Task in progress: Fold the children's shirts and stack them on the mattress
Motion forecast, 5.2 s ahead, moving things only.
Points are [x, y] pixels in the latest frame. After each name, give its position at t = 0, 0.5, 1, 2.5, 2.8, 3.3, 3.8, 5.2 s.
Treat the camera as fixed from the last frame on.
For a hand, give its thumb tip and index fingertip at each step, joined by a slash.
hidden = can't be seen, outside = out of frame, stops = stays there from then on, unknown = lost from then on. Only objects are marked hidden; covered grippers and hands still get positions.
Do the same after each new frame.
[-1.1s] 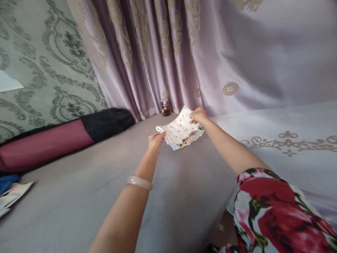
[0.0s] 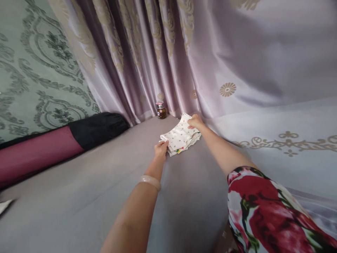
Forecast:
left hand: [171, 138]/[168, 144] [171, 140]/[168, 143] [173, 143]/[167, 139] [173, 145]/[170, 141] [161, 147]/[161, 142] [162, 148]/[163, 144] [138, 173]/[143, 174] outside
right hand: [187, 123]/[188, 123] [190, 127]/[190, 124] [186, 125]/[186, 123] [174, 133]/[172, 129] [168, 137]/[167, 132] [166, 141]/[165, 137] [162, 148]/[160, 139] [109, 196]/[110, 184]

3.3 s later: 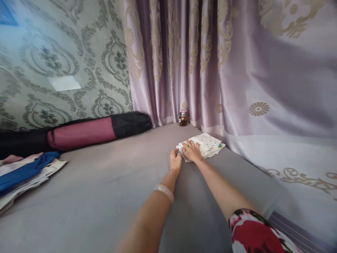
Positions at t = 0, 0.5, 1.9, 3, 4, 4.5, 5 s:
folded white child's shirt with small prints: [201, 145] [189, 149] stops
pink-collared heart-print child's shirt: [15, 162] [15, 162] [15, 162] outside [44, 148] [82, 164] [99, 163]
left hand: [178, 153]/[180, 149] [154, 169]/[158, 172] [22, 204]/[20, 206] outside outside/[18, 123] [87, 134]/[90, 139] [117, 160]/[120, 152]
right hand: [184, 148]/[183, 143] [178, 153]/[177, 144] [128, 181]/[130, 172] [127, 181]/[130, 172] [127, 179]/[127, 171] [119, 181]/[111, 174] [125, 174]/[120, 166]

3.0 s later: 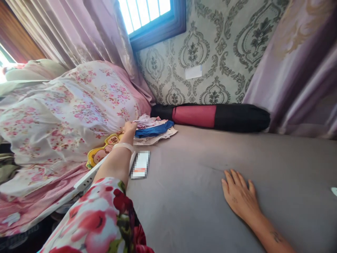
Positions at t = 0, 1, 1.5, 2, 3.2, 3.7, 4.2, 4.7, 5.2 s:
pink-collared heart-print child's shirt: [147, 122] [191, 122] [219, 149] [233, 156] [241, 170] [235, 177] [231, 181] [220, 158] [241, 139]
left hand: [140, 121]/[138, 122] [173, 98]/[181, 101] [218, 120]/[215, 126] [245, 162]/[242, 152] [212, 150]/[209, 149] [213, 153]/[213, 157] [204, 158]/[202, 160] [203, 114]/[201, 116] unknown
right hand: [226, 181]/[226, 172] [227, 180]/[226, 170] [231, 181]/[224, 168] [238, 178]/[234, 166] [278, 170]/[271, 162] [277, 170]/[267, 164] [266, 176]/[263, 176] [283, 130]/[285, 130] [282, 102]/[278, 106]

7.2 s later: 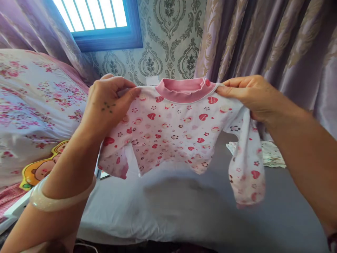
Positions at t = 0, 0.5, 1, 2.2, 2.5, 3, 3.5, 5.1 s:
pink-collared heart-print child's shirt: [175, 128] [177, 158] [178, 161] [175, 157] [176, 157] [179, 153] [175, 149] [174, 152]
left hand: [139, 90]/[135, 89] [162, 129]/[163, 130] [165, 132]/[165, 133] [167, 132]/[168, 133] [171, 132]/[169, 133] [181, 134]/[182, 134] [194, 140]/[195, 137] [196, 141]/[197, 138]
right hand: [213, 88]/[211, 95] [197, 126]/[197, 130] [195, 132]/[194, 134] [184, 132]/[185, 132] [183, 132]/[184, 133] [195, 133]/[195, 137] [204, 150]/[205, 151] [215, 136]/[214, 137]

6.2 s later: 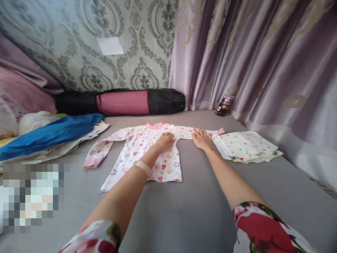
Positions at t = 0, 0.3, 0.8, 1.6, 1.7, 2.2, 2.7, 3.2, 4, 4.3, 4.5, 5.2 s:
left hand: [172, 140]/[174, 138] [184, 173]/[180, 165] [182, 181]/[181, 180] [184, 178]/[184, 180] [185, 179]/[184, 181] [165, 168]/[168, 169] [119, 167]/[117, 166] [114, 164]/[116, 166] [113, 166]/[115, 169] [112, 167]/[113, 170] [112, 168]/[112, 172] [111, 169]/[110, 173]
right hand: [194, 133]/[194, 129] [194, 133]/[193, 129] [182, 139]/[177, 139] [179, 138]/[176, 138] [172, 140]/[169, 136] [164, 147]/[167, 138] [160, 138]/[165, 131] [157, 129]/[162, 123] [136, 131]/[140, 127] [133, 138]/[137, 131] [123, 149]/[129, 139] [158, 164]/[155, 154]

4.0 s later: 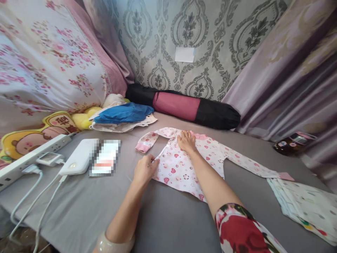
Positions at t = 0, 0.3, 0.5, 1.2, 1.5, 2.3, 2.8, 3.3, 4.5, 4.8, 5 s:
left hand: [157, 160]/[156, 163] [156, 161]/[155, 163] [155, 162]/[153, 165] [155, 163]/[152, 165] [155, 163]/[150, 165] [157, 168]/[154, 166] [181, 180]/[183, 171] [186, 185]/[187, 175] [156, 124]/[157, 124] [157, 118]/[157, 116] [156, 114]/[157, 114]
right hand: [179, 135]/[182, 132] [176, 141]/[179, 135] [166, 148]/[172, 140] [198, 179]/[194, 166] [219, 205]/[213, 188] [240, 213]/[220, 205] [205, 185]/[202, 170] [191, 172]/[191, 162] [178, 136]/[175, 133] [177, 134]/[175, 131] [173, 134]/[172, 131]

